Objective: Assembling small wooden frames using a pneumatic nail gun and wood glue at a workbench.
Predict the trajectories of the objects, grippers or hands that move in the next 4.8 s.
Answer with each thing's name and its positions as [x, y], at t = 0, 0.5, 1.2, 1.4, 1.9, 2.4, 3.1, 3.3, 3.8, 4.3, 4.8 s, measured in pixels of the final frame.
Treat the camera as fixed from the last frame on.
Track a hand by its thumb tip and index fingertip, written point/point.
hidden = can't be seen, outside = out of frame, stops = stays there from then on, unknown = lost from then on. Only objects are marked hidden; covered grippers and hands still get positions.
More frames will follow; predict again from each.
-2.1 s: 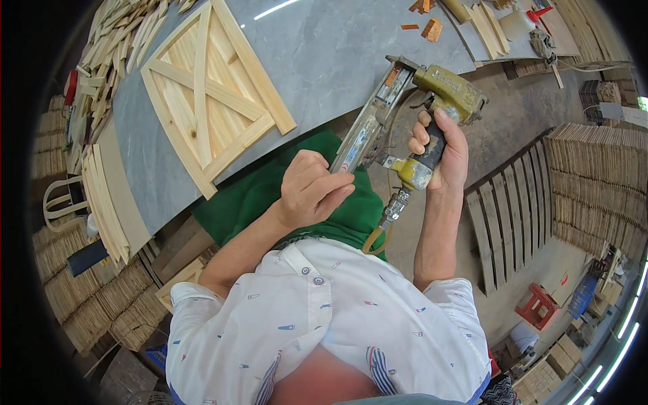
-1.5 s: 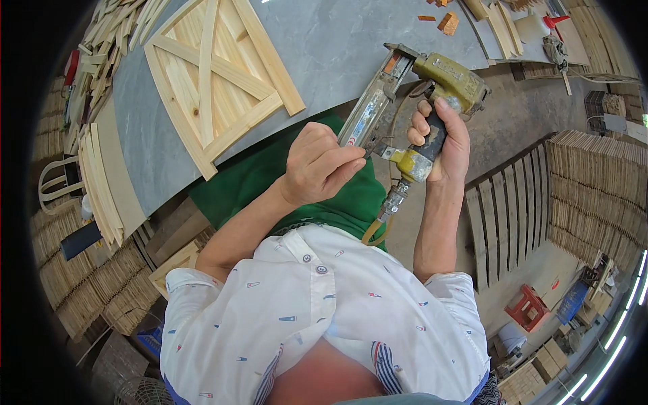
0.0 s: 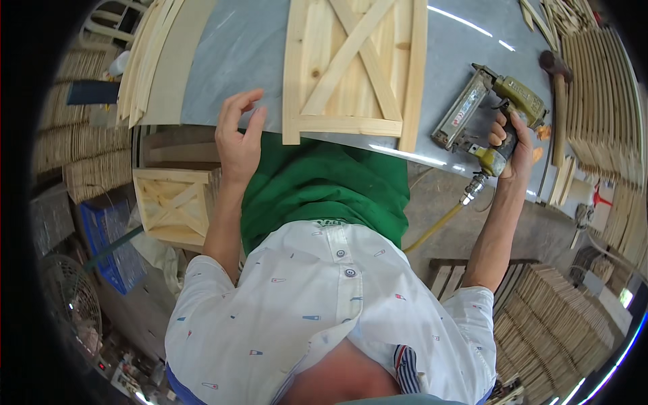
wooden frame panel with X brace: [353, 51] [360, 46] [358, 57] [358, 55] [315, 47] [172, 198] [192, 201] [186, 202] [180, 203] [178, 202] [174, 202]
left hand: [260, 110]/[257, 94] [302, 78]/[290, 49] [308, 76]/[293, 47] [303, 72]/[293, 44] [258, 95]/[229, 66] [182, 229]/[175, 228] [197, 226]/[193, 229] [197, 226]/[191, 231] [198, 232]/[188, 239] [234, 236]/[201, 231] [191, 227]/[174, 221]
right hand: [515, 115]/[508, 113] [507, 115]/[514, 114] [399, 93]/[414, 74] [406, 89]/[419, 72] [395, 95]/[403, 68] [199, 164]/[198, 152] [201, 171]/[203, 161] [198, 170]/[200, 161] [217, 186]/[202, 163] [226, 176]/[205, 163] [256, 173]/[246, 154]

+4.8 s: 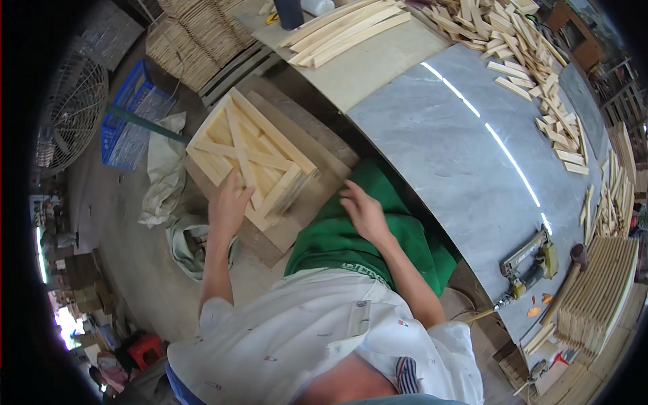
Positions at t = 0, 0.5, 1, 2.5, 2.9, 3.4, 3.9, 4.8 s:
long wooden slat: hidden hidden hidden [451, 110] [435, 96] [431, 89] [440, 85] [440, 85]
long wooden slat: hidden hidden hidden [432, 122] [428, 113] [428, 113] [446, 107] [439, 108]
long wooden slat: hidden hidden hidden [452, 125] [460, 136] [462, 142] stops
left hand: [253, 192]/[238, 171] [345, 58]/[335, 33] [345, 56]/[338, 36] [439, 127]/[435, 114] [427, 109]/[423, 102] [411, 92]/[411, 92] [431, 130]/[439, 115] [426, 117]/[429, 104]
right hand: [345, 202]/[349, 181] [443, 259]/[444, 251] [443, 261]/[444, 253] [446, 116]/[452, 122] [453, 130]/[461, 136] [455, 140]/[467, 145] [454, 141]/[471, 144] [457, 146]/[467, 148]

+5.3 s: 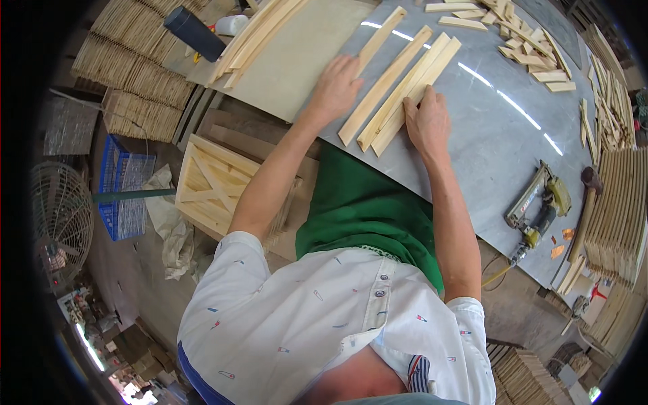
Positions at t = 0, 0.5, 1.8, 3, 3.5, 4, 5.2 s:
long wooden slat: [364, 57] [368, 60] [365, 66] [365, 66] [372, 65] [370, 70] [388, 56]
long wooden slat: [383, 85] [378, 70] [376, 72] [376, 72] [381, 73] [377, 78] [398, 60]
long wooden slat: [402, 91] [390, 77] [391, 76] [391, 76] [394, 76] [390, 81] [414, 58]
long wooden slat: [416, 95] [403, 77] [406, 79] [406, 79] [407, 79] [403, 83] [430, 58]
bunch of long wooden slats: hidden hidden [254, 32] [350, 58] [356, 52] [354, 59] [364, 49]
left hand: [359, 78]/[357, 59] [368, 82]/[367, 65] [252, 42]/[247, 42] [345, 53]/[344, 42] [355, 66]/[351, 50] [349, 76]/[343, 57] [549, 92]/[547, 75]
right hand: [408, 100]/[421, 96] [399, 82]/[409, 78] [417, 104]/[417, 94] [414, 104]/[416, 94] [401, 103]/[409, 84] [393, 110]/[401, 91] [521, 240]/[537, 234]

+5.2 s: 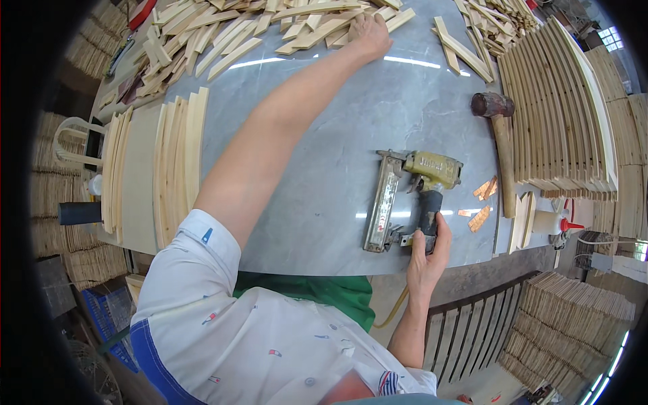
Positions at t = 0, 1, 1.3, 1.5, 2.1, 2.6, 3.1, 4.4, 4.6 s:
green pneumatic nail gun: [413, 197] [397, 209] stops
short mitered wooden slat: [339, 22] [251, 165] [251, 165] [251, 165] [251, 165] [251, 165] [251, 165] [251, 165] [247, 150]
short mitered wooden slat: hidden [311, 35] [311, 35] [311, 35] [319, 38] [249, 104] [232, 164] [216, 144] [215, 155]
short mitered darker wooden slat: hidden [341, 34] [341, 34] [343, 34] [347, 35] [347, 39] [332, 109] [289, 177] [286, 172]
left hand: [388, 39]/[376, 21] [270, 144]/[292, 142] [280, 91]/[278, 71] [302, 59]/[286, 40] [310, 49]/[300, 47] [211, 107]/[214, 97] [222, 120]/[239, 113] [240, 155]/[235, 134] [262, 157]/[257, 134]
right hand: [418, 235]/[438, 216] [367, 108]/[368, 81] [356, 36]/[343, 18] [358, 34]/[349, 21] [353, 48]/[347, 35] [355, 48]/[343, 35] [322, 79]/[331, 70] [288, 131]/[294, 129] [282, 131]/[296, 124]

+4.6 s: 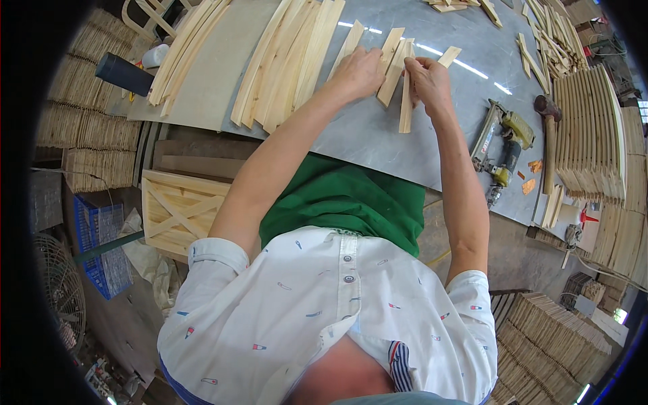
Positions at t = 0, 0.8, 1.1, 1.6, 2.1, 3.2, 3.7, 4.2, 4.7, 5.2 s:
short mitered wooden slat: [387, 56] [363, 49] [363, 49] [367, 44] [370, 45] [365, 54] [365, 54] [368, 51] [373, 44] [375, 45]
short mitered wooden slat: [396, 73] [398, 62] [392, 52] [388, 64] [388, 64] [394, 56] [385, 65] [372, 39] stops
short mitered wooden slat with knot: [439, 69] [439, 69] [439, 69] [439, 69] [429, 79] [424, 83] [422, 84] [422, 79] [417, 78] [417, 77]
short mitered wooden slat: [345, 50] [345, 50] [345, 50] [350, 40] [356, 41] [347, 58] [347, 58] [353, 46] [356, 42] [360, 44]
short mitered darker wooden slat: [407, 89] [408, 86] [409, 82] [399, 73] [403, 73] [409, 73] [400, 76] [382, 43] stops
short mitered wooden slat: hidden hidden hidden hidden [439, 59] [450, 85] [450, 85] [450, 85] [450, 85] [443, 71]
left hand: [380, 73]/[377, 55] [390, 80]/[386, 69] [389, 73]/[380, 69] [373, 68]/[363, 52] [388, 85]/[381, 55] [402, 89]/[412, 78] [395, 81]/[406, 68] [363, 74]/[369, 61] [365, 78]/[370, 61] [371, 86]/[370, 58]
right hand: [407, 59]/[410, 63] [409, 56]/[421, 58] [409, 54]/[424, 60] [403, 49]/[418, 52] [421, 64]/[440, 65] [417, 96]/[426, 89] [397, 108]/[415, 95] [404, 96]/[419, 93] [412, 97]/[418, 96] [424, 90]/[438, 82]

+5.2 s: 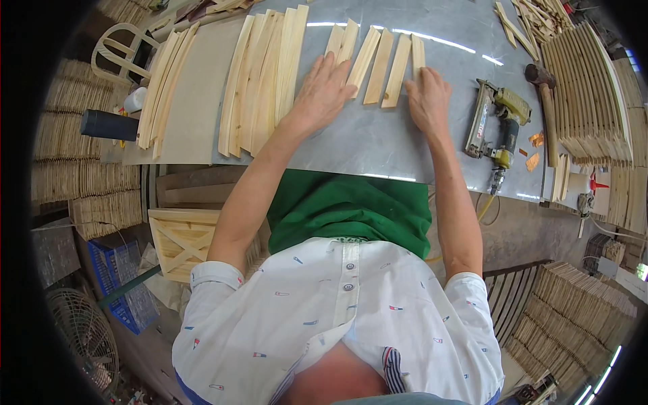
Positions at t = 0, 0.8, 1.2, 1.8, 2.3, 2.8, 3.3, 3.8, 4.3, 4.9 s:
short mitered wooden slat: [345, 49] [330, 37] stops
short mitered wooden slat with knot: [397, 71] [368, 45] stops
short mitered wooden slat: [331, 49] [312, 54] stops
short mitered wooden slat: [419, 63] [378, 40] stops
left hand: [351, 89]/[345, 61] [332, 38]/[322, 14] outside outside outside outside outside outside outside outside
right hand: [407, 83]/[420, 71] [385, 56]/[394, 44] [396, 56]/[400, 47] [391, 55]/[393, 48] [391, 55]/[391, 48] [393, 57]/[393, 51] [395, 59]/[393, 53] [396, 59]/[393, 53] [392, 54]/[389, 51] [406, 39]/[405, 34]

